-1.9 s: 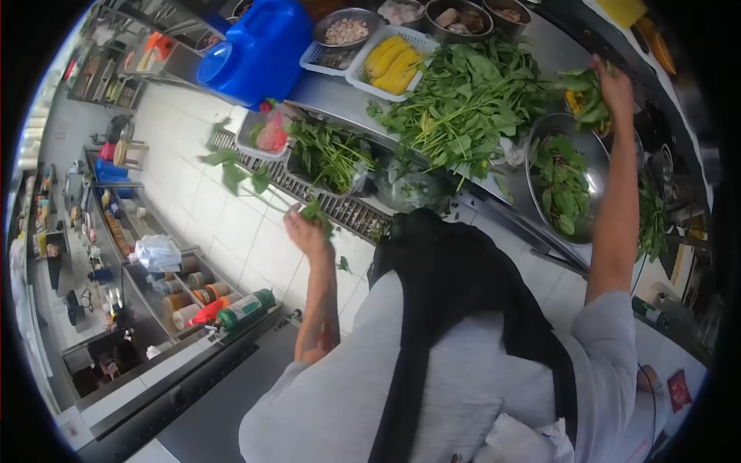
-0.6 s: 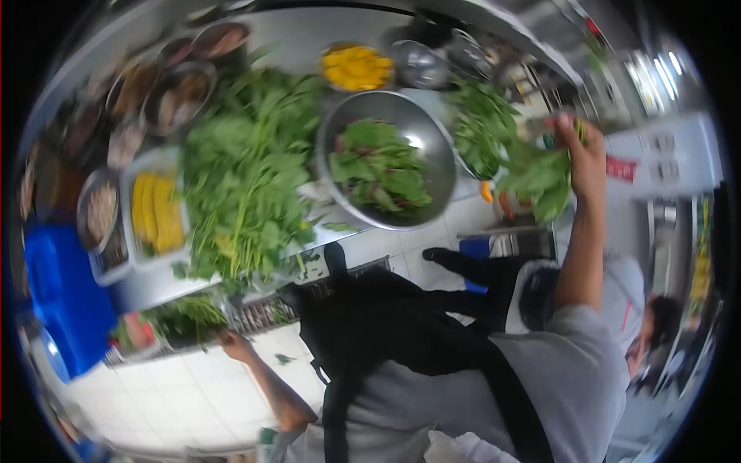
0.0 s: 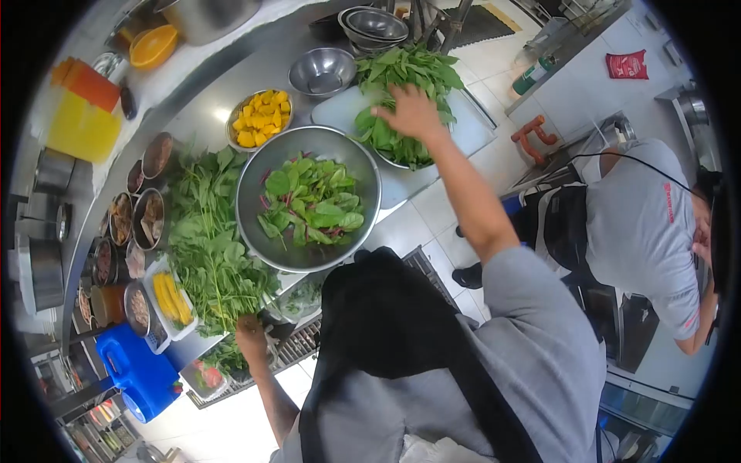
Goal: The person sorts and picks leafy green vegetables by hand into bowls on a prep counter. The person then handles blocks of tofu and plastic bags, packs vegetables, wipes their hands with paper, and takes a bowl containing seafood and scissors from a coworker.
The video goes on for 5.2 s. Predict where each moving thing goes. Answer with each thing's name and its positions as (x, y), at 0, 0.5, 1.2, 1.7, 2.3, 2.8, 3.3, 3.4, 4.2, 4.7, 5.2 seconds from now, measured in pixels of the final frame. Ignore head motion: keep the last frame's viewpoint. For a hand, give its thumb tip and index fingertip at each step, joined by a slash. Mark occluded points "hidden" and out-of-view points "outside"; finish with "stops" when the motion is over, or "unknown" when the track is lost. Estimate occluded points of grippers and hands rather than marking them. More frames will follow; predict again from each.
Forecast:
pile of leafy green stalks: (214, 243) (214, 243) (193, 242) (206, 256) (204, 309) stops
pair of long leafy stalks: hidden hidden hidden hidden (185, 257) (94, 265) (102, 308) (95, 317) (136, 308) (144, 303) (147, 321)
left hand: (253, 320)/(250, 316) (191, 279)/(185, 276) (171, 252)/(177, 246) (248, 272)/(238, 274) (179, 294)/(181, 294) (129, 365)/(129, 353) (137, 391)/(135, 377) (135, 401)/(134, 388) (164, 377)/(167, 364) (181, 362)/(186, 354) (169, 390)/(175, 377)
right hand: (376, 114)/(391, 87) (379, 129)/(393, 103) (385, 175)/(385, 162) (370, 170)/(367, 160) (248, 227)/(243, 215) (218, 252)/(213, 238) (216, 259)/(211, 246) (222, 261)/(219, 252) (177, 241)/(168, 244) (202, 249)/(204, 242) (163, 256)/(161, 248)

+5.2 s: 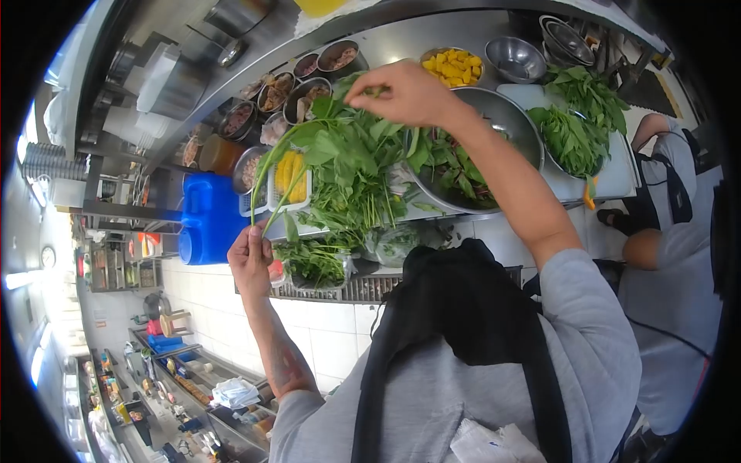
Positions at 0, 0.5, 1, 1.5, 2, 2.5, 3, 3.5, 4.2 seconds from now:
pair of long leafy stalks: (289, 150) (268, 179) (229, 309) (303, 257) hidden hidden hidden hidden hidden
handful of leafy green tops: hidden hidden (345, 113) (382, 188) (443, 178) (555, 126) (587, 131) (601, 119) hidden
left hand: (255, 227)/(267, 222) (247, 244)/(255, 241) (258, 330)/(259, 325) (305, 244)/(312, 245) (437, 159)/(436, 145) (555, 93)/(556, 97) (587, 107)/(581, 102) (582, 104)/(579, 112) (480, 125)/(481, 115)
right hand: (357, 99)/(352, 97) (301, 144)/(302, 134) (333, 81)/(328, 89) (378, 134)/(375, 141) (446, 137)/(444, 147) (566, 110)/(570, 111) (594, 115)/(595, 117) (624, 115)/(628, 114) (548, 139)/(554, 125)

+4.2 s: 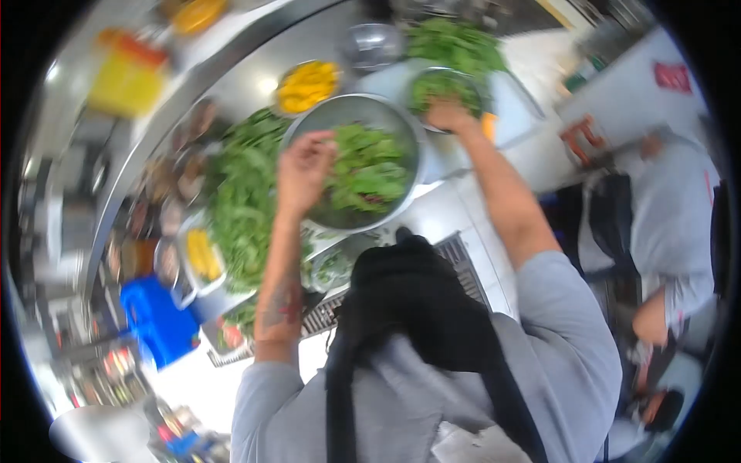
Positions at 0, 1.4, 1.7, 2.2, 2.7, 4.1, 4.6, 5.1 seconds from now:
long leafy green stalk: hidden (235, 208) (238, 207) (177, 233) (196, 293) hidden hidden hidden
long leafy green stalk: hidden hidden hidden hidden hidden (178, 219) (141, 246) (156, 270)
left hand: (333, 148)/(333, 135) (236, 229)/(232, 229) (251, 233)/(245, 237) (178, 290)/(177, 279) (207, 331)/(206, 325) (185, 297)/(183, 296) (175, 339)/(176, 337) (182, 348)/(184, 349)
right hand: (425, 115)/(427, 97) (316, 269)/(312, 251) (295, 262)/(287, 245) (191, 190)/(181, 184) (235, 145)/(241, 135) (208, 140)/(197, 135) (167, 175)/(157, 164) (180, 206)/(174, 199)

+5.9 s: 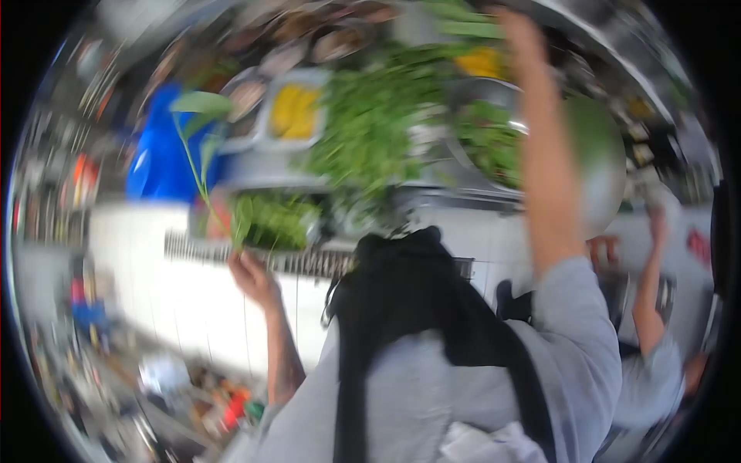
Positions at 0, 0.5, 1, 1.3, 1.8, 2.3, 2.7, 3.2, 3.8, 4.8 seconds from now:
pile of leafy green stalks: (376, 122) (376, 122) (376, 122) (376, 122) (387, 104) (388, 105) (388, 126) stops
long leafy green stalk: (203, 156) (258, 221) (289, 215) hidden hidden hidden hidden hidden hidden hidden
sprig of green leaves: (465, 21) (514, 95) (610, 126) (597, 116) hidden hidden hidden hidden hidden hidden
handful of leafy green shoots: hidden hidden hidden hidden hidden hidden (382, 57) (448, 29) (461, 41) (477, 80)
left hand: (247, 253)/(248, 251) (294, 246)/(290, 244) (341, 233)/(340, 232) (424, 137)/(414, 130) (363, 88)/(358, 88) (350, 80)/(341, 79) (356, 77)/(349, 73) (387, 45)/(382, 38) (399, 63)/(396, 67) (373, 102)/(357, 97)
right hand: (498, 15)/(487, 15) (505, 50)/(508, 63) (623, 108)/(630, 108) (578, 108)/(596, 111) (592, 139)/(598, 136) (595, 141)/(598, 135) (549, 148)/(554, 135) (516, 166)/(520, 152) (489, 47)/(480, 40) (480, 58)/(480, 54)

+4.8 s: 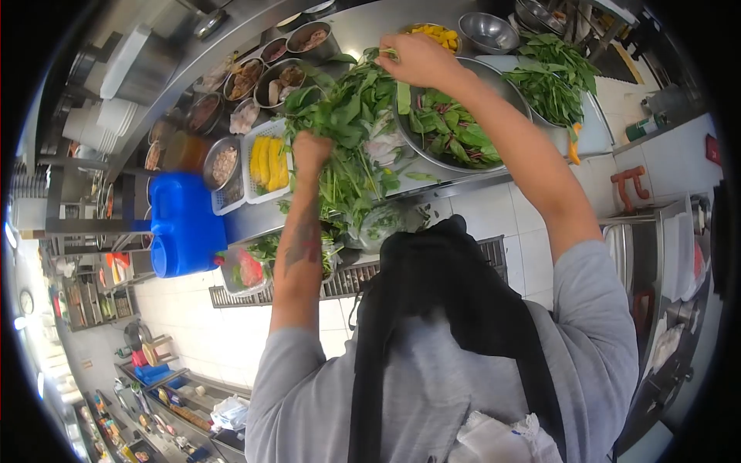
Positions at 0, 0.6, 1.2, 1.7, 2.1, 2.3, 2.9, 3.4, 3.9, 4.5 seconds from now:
handful of leafy green shoots: (396, 79) (420, 90) (402, 110) (358, 109) (354, 120) (380, 93) (357, 90) (359, 89) (400, 85) (435, 115)
bunch of leafy green stalks: (324, 116) (315, 121) (327, 113) (280, 109) (289, 107) (308, 111) (287, 114) (258, 154) (255, 277) (283, 257)
left hand: (325, 133)/(310, 135) (303, 135)/(299, 138) (327, 143)/(323, 139) (293, 140)/(294, 135) (295, 139)/(299, 141) (305, 143)/(306, 144) (289, 148)/(296, 141) (255, 195)/(260, 194) (273, 276)/(275, 274) (375, 174)/(360, 174)
right hand: (386, 57)/(388, 50) (404, 69)/(410, 63) (365, 94)/(358, 88) (326, 101)/(317, 94) (326, 104)/(325, 96) (362, 65)/(369, 62) (331, 72)/(320, 71) (333, 57)/(341, 49) (375, 53)/(384, 58) (404, 76)/(417, 83)

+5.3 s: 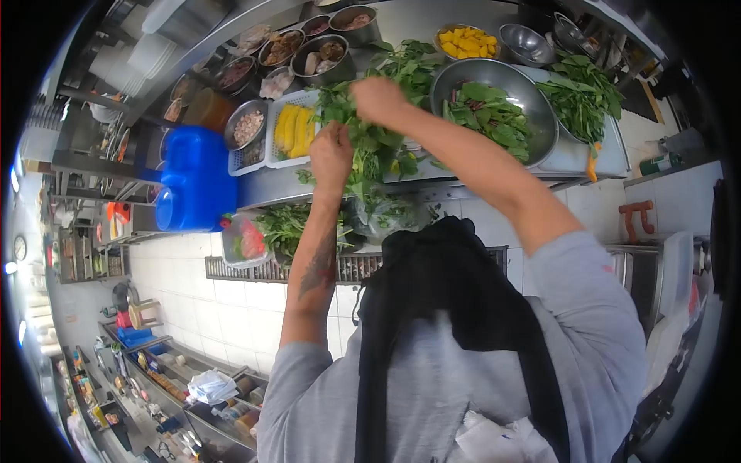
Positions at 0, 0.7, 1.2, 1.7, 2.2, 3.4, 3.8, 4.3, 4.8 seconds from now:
pile of leafy green stalks: (376, 127) (376, 127) (376, 127) (376, 127) (376, 127) (376, 127) (376, 127) (376, 127) (377, 111)
handful of leafy green shoots: (376, 125) (476, 64) (419, 49) (415, 46) (459, 46) (578, 104) hidden hidden hidden
leafy green stalk: hidden (373, 78) (380, 36) (387, 38) (401, 32) hidden hidden hidden hidden
left hand: (344, 128)/(341, 129) (366, 81)/(362, 81) (371, 61)/(368, 62) (376, 58)/(375, 59) (380, 55)/(378, 58) (561, 74)/(559, 71) (555, 71)/(549, 67) (537, 97)/(531, 85) (381, 118)/(338, 94)
right hand: (367, 101)/(367, 93) (463, 44)/(470, 40) (412, 28)/(404, 23) (404, 25)/(406, 22) (433, 23)/(436, 20) (569, 115)/(569, 109) (621, 113)/(621, 105) (605, 104)/(606, 97) (422, 168)/(419, 137)

